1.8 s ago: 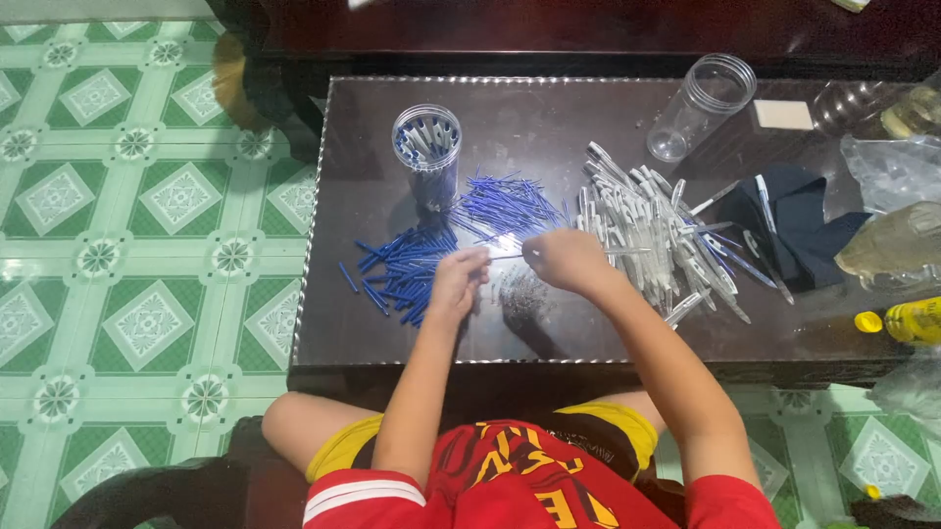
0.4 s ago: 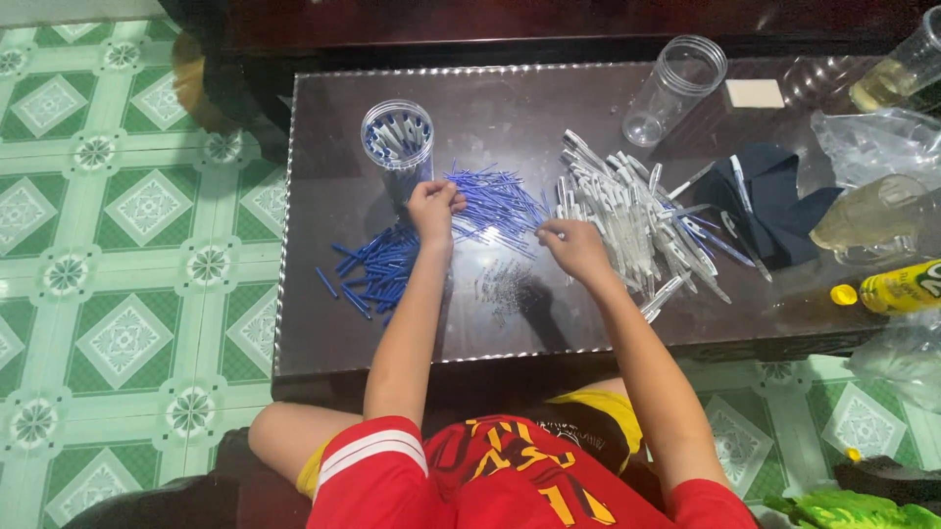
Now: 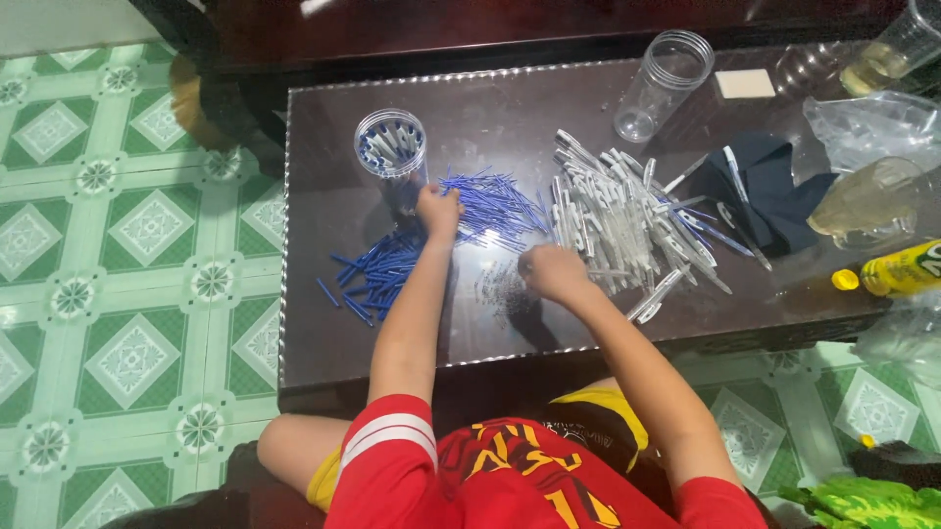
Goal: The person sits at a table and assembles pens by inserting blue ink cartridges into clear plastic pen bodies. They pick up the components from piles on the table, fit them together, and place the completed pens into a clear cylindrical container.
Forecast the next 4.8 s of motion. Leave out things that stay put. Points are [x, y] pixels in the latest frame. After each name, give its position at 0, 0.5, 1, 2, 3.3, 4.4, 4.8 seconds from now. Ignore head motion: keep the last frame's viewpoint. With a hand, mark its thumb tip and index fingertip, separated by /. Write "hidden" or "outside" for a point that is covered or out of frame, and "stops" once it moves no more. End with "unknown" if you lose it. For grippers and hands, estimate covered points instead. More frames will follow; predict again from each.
clear pen barrel with white clip: [558, 249] [544, 260] [555, 262] [634, 196] [708, 41] hidden hidden
clear pen barrel with white clip: hidden hidden hidden hidden [427, 142] [471, 157] [500, 243]
left hand: [460, 187]/[443, 184] [473, 208]/[468, 208] [390, 156]/[388, 152] [403, 160]/[389, 152] [384, 144]/[389, 152] [436, 183]/[428, 174] [505, 236]/[490, 247]
right hand: [525, 280]/[521, 274] [505, 278]/[507, 280] [513, 284]/[512, 284] [604, 198]/[609, 188] outside [632, 190]/[661, 173] [525, 252]/[509, 247]

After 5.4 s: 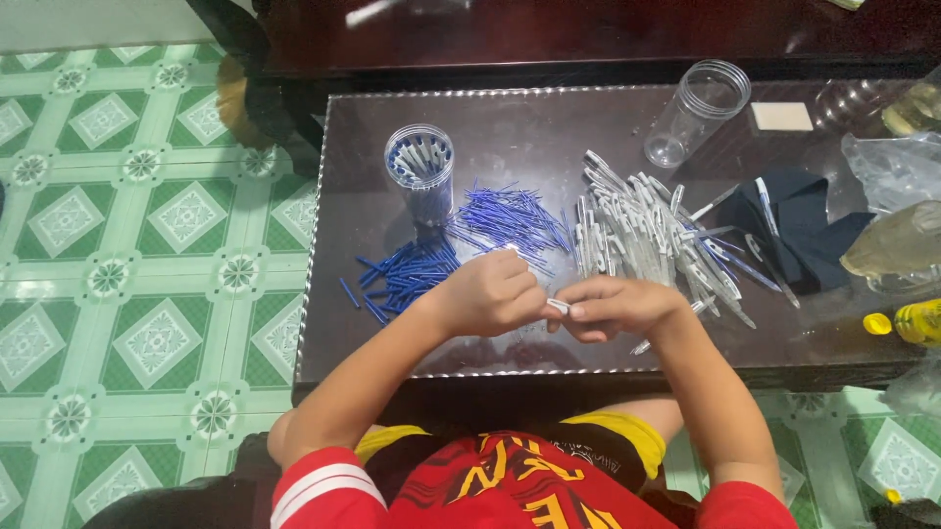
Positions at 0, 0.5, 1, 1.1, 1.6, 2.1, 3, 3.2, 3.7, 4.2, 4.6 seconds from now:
clear pen barrel with white clip: [541, 298] [547, 274] [562, 242] [565, 235] [544, 250] [541, 264] hidden hidden [556, 273] [599, 285] [601, 301]
blue plastic pen tube: hidden hidden hidden hidden [504, 240] [459, 272] hidden hidden hidden hidden hidden
thin blue ink cartridge: hidden hidden hidden hidden hidden hidden hidden hidden [510, 279] [478, 257] [509, 222]
left hand: [562, 312]/[526, 303] [556, 268]/[527, 273] [512, 199]/[503, 243] [487, 187]/[491, 237] [498, 216]/[489, 237] [461, 276]/[445, 275] [507, 279]/[526, 287] [522, 269]/[536, 280] [510, 269]/[515, 272] [460, 251]/[467, 256] [504, 213]/[508, 210]
right hand: [567, 310]/[561, 332] [570, 287]/[546, 299] [577, 248]/[543, 232] [578, 252]/[544, 228] [533, 258]/[515, 239] [517, 272]/[509, 265] [524, 300]/[520, 295] [531, 307]/[530, 293] [521, 282]/[514, 275] [563, 290]/[555, 291] [566, 307]/[555, 294]

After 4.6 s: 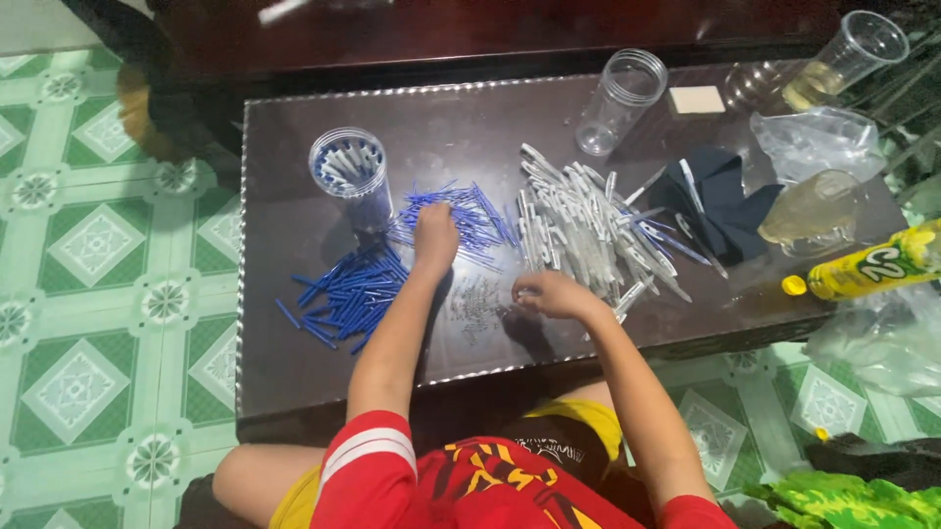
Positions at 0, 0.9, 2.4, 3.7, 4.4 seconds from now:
clear pen barrel with white clip: hidden hidden hidden [368, 125] [474, 306]
left hand: [450, 214]/[453, 211] [478, 290]/[487, 289] [375, 169]/[371, 172] [366, 138]/[362, 131] [479, 301]/[490, 296]
right hand: [519, 303]/[508, 292] [494, 313]/[497, 308] [565, 226]/[585, 207] [624, 210]/[623, 216] [499, 302]/[472, 285]

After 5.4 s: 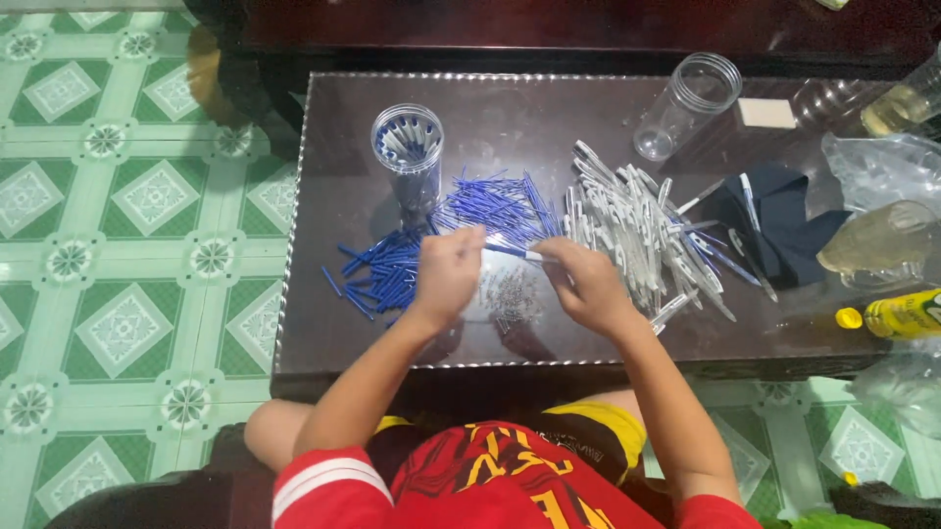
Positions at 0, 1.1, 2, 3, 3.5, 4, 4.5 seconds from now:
clear pen barrel with white clip: [556, 260] [555, 276] [560, 293] [591, 295] [574, 295] [597, 286] [606, 267]
blue plastic pen tube: [501, 248] [375, 306] hidden hidden hidden hidden hidden
thin blue ink cartridge: hidden hidden [500, 294] [481, 213] hidden hidden hidden
left hand: [484, 237]/[481, 260] [398, 311]/[393, 305] [489, 280]/[493, 297] [489, 208]/[487, 208] [509, 251]/[505, 252] [534, 277]/[538, 287] [523, 314]/[536, 309]
right hand: [544, 264]/[529, 245] [527, 279]/[511, 263] [529, 300]/[506, 293] [560, 297]/[544, 283] [544, 298]/[526, 281] [539, 311]/[540, 301] [582, 279]/[583, 260]

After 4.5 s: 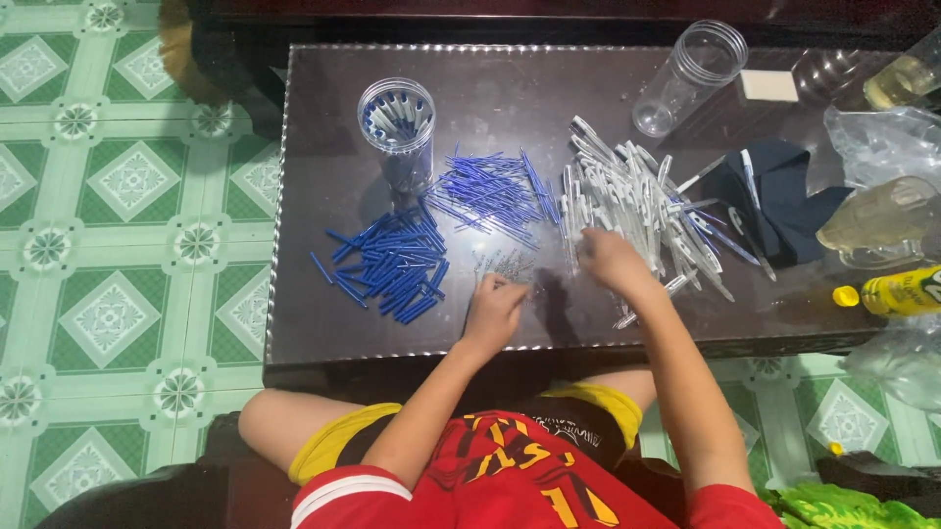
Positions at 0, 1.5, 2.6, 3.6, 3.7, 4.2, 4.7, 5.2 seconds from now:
clear pen barrel with white clip: hidden hidden hidden hidden hidden [472, 252] [499, 305] [519, 309]
left hand: [519, 298]/[532, 293] [412, 119]/[426, 127] [403, 100]/[413, 93] [406, 97]/[402, 91] [380, 59]/[384, 49] [467, 252]/[481, 238] [500, 316]/[498, 300] [518, 303]/[487, 326]
right hand: [580, 263]/[580, 242] [660, 227]/[694, 213] [629, 223]/[656, 208] [665, 223]/[687, 216] [621, 191]/[642, 167] [509, 255]/[478, 255] [532, 305]/[498, 321] [541, 325]/[522, 297]

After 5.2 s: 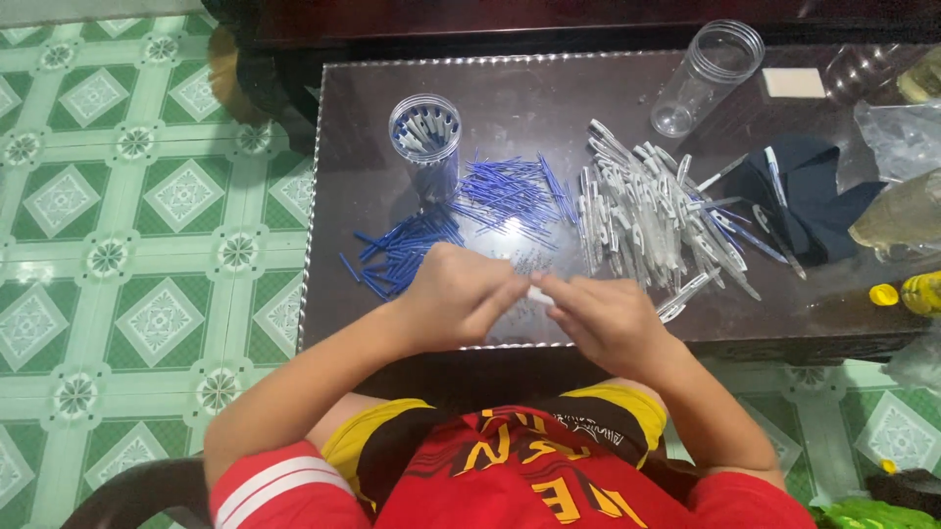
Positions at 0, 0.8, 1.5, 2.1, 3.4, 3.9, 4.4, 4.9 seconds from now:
clear pen barrel with white clip: [529, 291] [551, 271] [562, 230] [556, 235] hidden [590, 285] [591, 279] [611, 260]
blue plastic pen tube: hidden [503, 261] [510, 224] [487, 228] hidden hidden hidden hidden
thin blue ink cartridge: hidden hidden hidden hidden hidden [539, 286] [534, 278] [481, 227]
left hand: [527, 283]/[499, 308] [494, 242]/[487, 274] [503, 199]/[484, 247] [480, 232]/[484, 224] [524, 265]/[537, 277] [530, 287]/[536, 282] [520, 272]/[523, 280] [481, 221]/[485, 221]
right hand: [552, 309]/[533, 281] [542, 272]/[516, 257] [555, 231]/[525, 219] [545, 232]/[530, 220] [531, 306]/[538, 302] [560, 294]/[549, 289] [560, 284]/[549, 279] [577, 261]/[568, 251]

